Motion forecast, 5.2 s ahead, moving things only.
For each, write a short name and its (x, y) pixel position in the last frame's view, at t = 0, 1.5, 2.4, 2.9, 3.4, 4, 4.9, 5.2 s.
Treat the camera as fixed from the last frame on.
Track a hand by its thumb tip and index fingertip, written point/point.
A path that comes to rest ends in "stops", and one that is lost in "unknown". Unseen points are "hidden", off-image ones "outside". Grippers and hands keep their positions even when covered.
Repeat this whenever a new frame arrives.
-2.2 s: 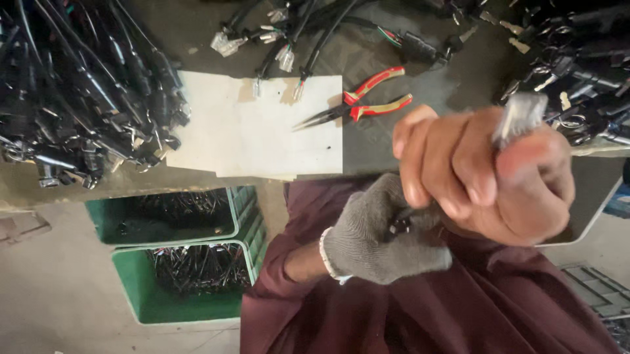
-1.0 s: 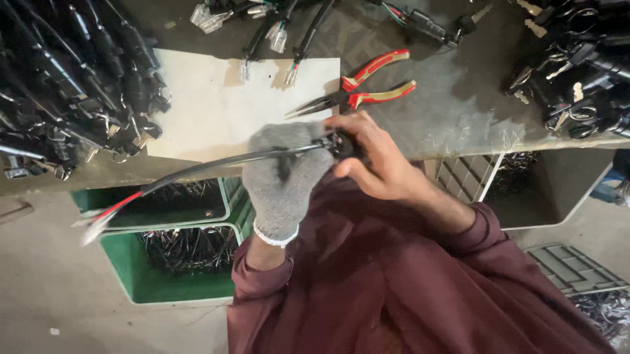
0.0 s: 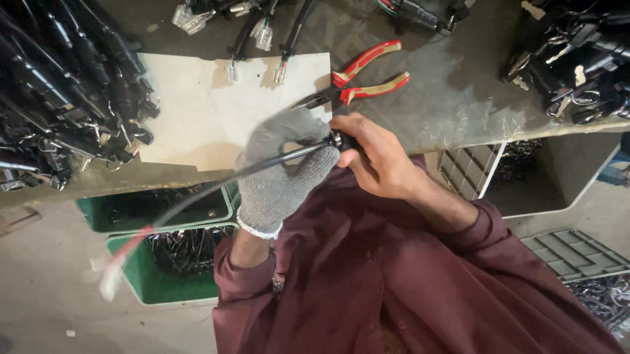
red and yellow needle-nose pliers: (338, 91) (338, 91) (337, 96) (347, 139) (352, 149) (353, 157) (356, 170) (342, 161)
black ignition switch with cable: (315, 148) (318, 180) (312, 137) (325, 174) (328, 177) (322, 164) (346, 190) (325, 174)
left hand: (332, 154)/(320, 138) (339, 204)/(339, 175) (313, 151)/(312, 141) (347, 194)/(312, 140) (345, 200)/(314, 141) (329, 171)/(292, 138) (350, 223)/(345, 157) (336, 198)/(311, 147)
right hand: (337, 152)/(335, 125) (340, 195)/(351, 208) (339, 120)/(351, 64) (344, 151)/(337, 122) (344, 151)/(356, 129) (356, 155)/(360, 134) (328, 171)/(341, 149) (341, 168)/(344, 142)

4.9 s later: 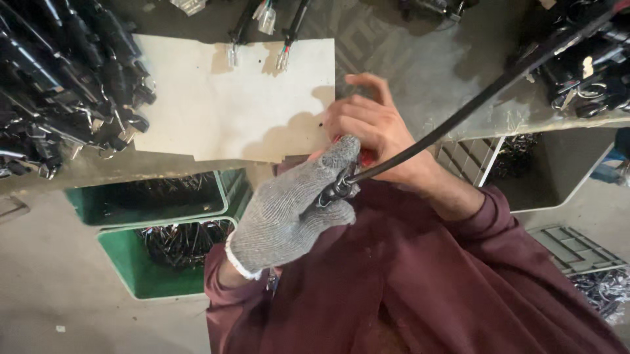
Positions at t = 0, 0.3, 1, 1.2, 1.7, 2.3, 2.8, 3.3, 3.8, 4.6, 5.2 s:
red and yellow needle-nose pliers: (362, 159) (346, 151) (347, 157) (345, 154) (343, 86) stops
black ignition switch with cable: (349, 181) (328, 165) (335, 172) (329, 178) (53, 115) hidden hidden hidden hidden hidden hidden
black ignition switch with cable: (299, 14) (299, 14) (299, 14) (299, 14) (299, 14) (397, 19) (338, 15) (329, 98) (315, 171) (446, 195) (308, 123)
left hand: (353, 214)/(350, 147) (338, 189)/(314, 136) (324, 203)/(336, 147) (305, 174)/(318, 159) (106, 118)/(20, 96) (400, 72)/outside (354, 43)/outside (339, 122)/(317, 73) (294, 157)/(279, 122) (414, 208)/(419, 199) (299, 129)/(287, 107)
right hand: (330, 162)/(344, 139) (343, 159)/(346, 133) (341, 143)/(343, 124) (338, 137)/(339, 117) (400, 3)/(401, 1) outside (353, 44)/(352, 51) (374, 31)/(358, 12) (330, 185)/(329, 162) (618, 176)/(509, 207) (327, 150)/(349, 93)

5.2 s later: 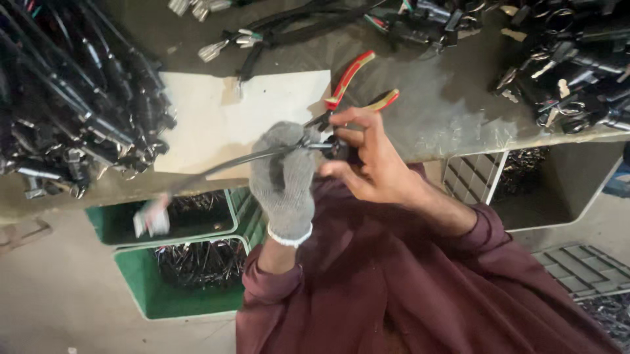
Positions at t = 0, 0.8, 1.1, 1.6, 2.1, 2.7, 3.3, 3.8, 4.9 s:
red and yellow needle-nose pliers: (337, 106) (337, 106) (337, 106) (337, 106) (337, 106) (337, 106) (341, 147) (345, 157) (340, 165)
black ignition switch with cable: (310, 146) (317, 160) (320, 158) (322, 134) (318, 201) (270, 136) (318, 175) (317, 181) (313, 160)
left hand: (300, 151)/(290, 132) (330, 166)/(318, 152) (334, 167)/(316, 147) (330, 157)/(313, 140) (340, 220)/(343, 190) (267, 144)/(270, 120) (298, 190)/(309, 144) (304, 164)/(310, 141) (319, 173)/(287, 141)
right hand: (328, 169)/(345, 118) (332, 171)/(332, 135) (333, 168)/(330, 140) (343, 152)/(335, 151) (339, 208)/(353, 215) (308, 199)/(304, 123) (349, 153)/(339, 133) (342, 158)/(337, 138) (337, 179)/(347, 154)

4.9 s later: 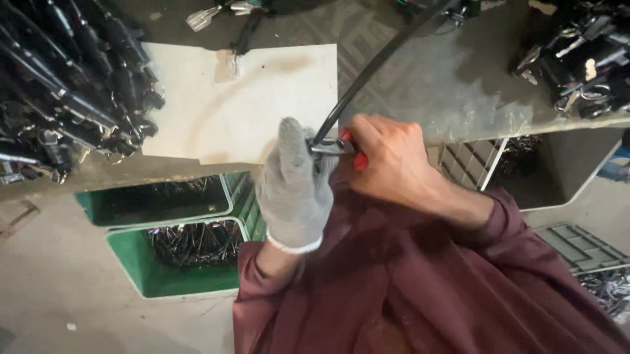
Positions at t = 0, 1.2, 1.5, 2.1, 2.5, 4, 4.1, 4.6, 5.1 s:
red and yellow needle-nose pliers: (346, 148) (352, 90) stops
black ignition switch with cable: hidden hidden (440, 38) (324, 176) (332, 148) (322, 143) (323, 143) (324, 130) (327, 146)
left hand: (321, 156)/(288, 121) (333, 106)/(305, 56) (377, 111)/(365, 78) (320, 185)/(308, 164) (322, 154)/(317, 140) (329, 142)/(323, 131) (335, 141)/(325, 130) (330, 135)/(311, 110) (347, 177)/(352, 135)
right hand: (340, 162)/(351, 136) outside (471, 19)/(425, 48) (330, 185)/(348, 178) (364, 185)/(374, 138) (350, 151)/(343, 116) (348, 151)/(344, 115) (338, 133)/(326, 118) (343, 166)/(344, 170)

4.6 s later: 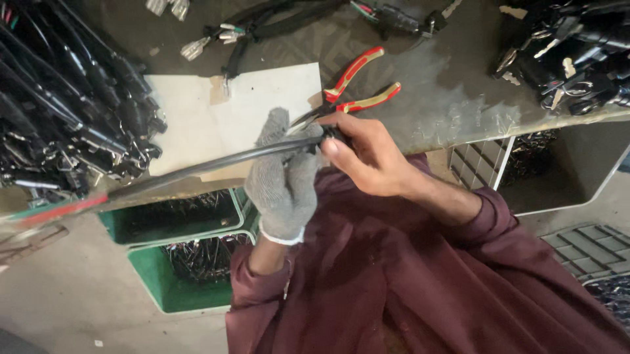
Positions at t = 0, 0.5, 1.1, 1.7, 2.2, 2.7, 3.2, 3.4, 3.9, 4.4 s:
red and yellow needle-nose pliers: (333, 104) (333, 104) (333, 104) (350, 137) (343, 144) (341, 150) (339, 158) (347, 160) (330, 104) (334, 91)
black ignition switch with cable: (313, 142) (317, 156) (293, 124) (308, 172) (320, 176) (310, 168) (314, 156) (317, 176) (174, 144) hidden
black ignition switch with cable: (380, 16) (380, 16) (380, 16) (380, 16) (380, 16) (380, 16) (380, 16) (380, 16) (380, 16) (352, 76)
left hand: (317, 146)/(298, 124) (336, 184)/(338, 145) (291, 140)/(293, 117) (332, 187)/(305, 148) (331, 192)/(298, 128) (334, 173)/(283, 140) (315, 163)/(284, 134) (333, 186)/(307, 134) (208, 146)/(146, 119) (348, 123)/(316, 73)
right hand: (327, 144)/(317, 130) (334, 175)/(338, 178) (316, 184)/(318, 114) (352, 143)/(342, 127) (331, 150)/(348, 124) (347, 158)/(350, 133) (341, 167)/(347, 144) (333, 157)/(341, 137) (327, 119)/(338, 71) unknown

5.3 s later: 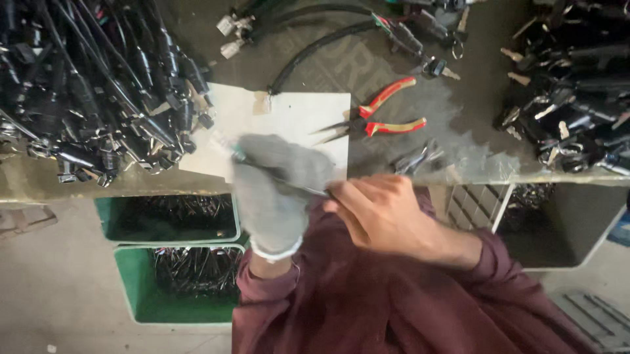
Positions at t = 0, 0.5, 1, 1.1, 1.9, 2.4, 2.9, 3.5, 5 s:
red and yellow needle-nose pliers: (363, 122) (363, 122) (363, 122) (363, 122) (363, 122) (363, 122) (363, 122) (363, 122) (364, 178)
black ignition switch with cable: (330, 197) (428, 220) (321, 146) (324, 148) (336, 175) (335, 170) (325, 201) (291, 152) (334, 184)
left hand: (312, 193)/(316, 167) (414, 250)/(422, 246) (307, 160)/(324, 133) (316, 156)/(312, 130) (349, 183)/(340, 161) (354, 186)/(350, 164) (343, 207)/(348, 189) (296, 155)/(306, 144) (342, 189)/(316, 164)
right hand: (330, 199)/(342, 190) (574, 169)/(483, 229) (354, 150)/(344, 107) (345, 171)/(350, 135) (360, 180)/(353, 156) (352, 178)/(345, 181) (346, 203)/(342, 211) (341, 175)/(352, 118) (365, 183)/(376, 167)

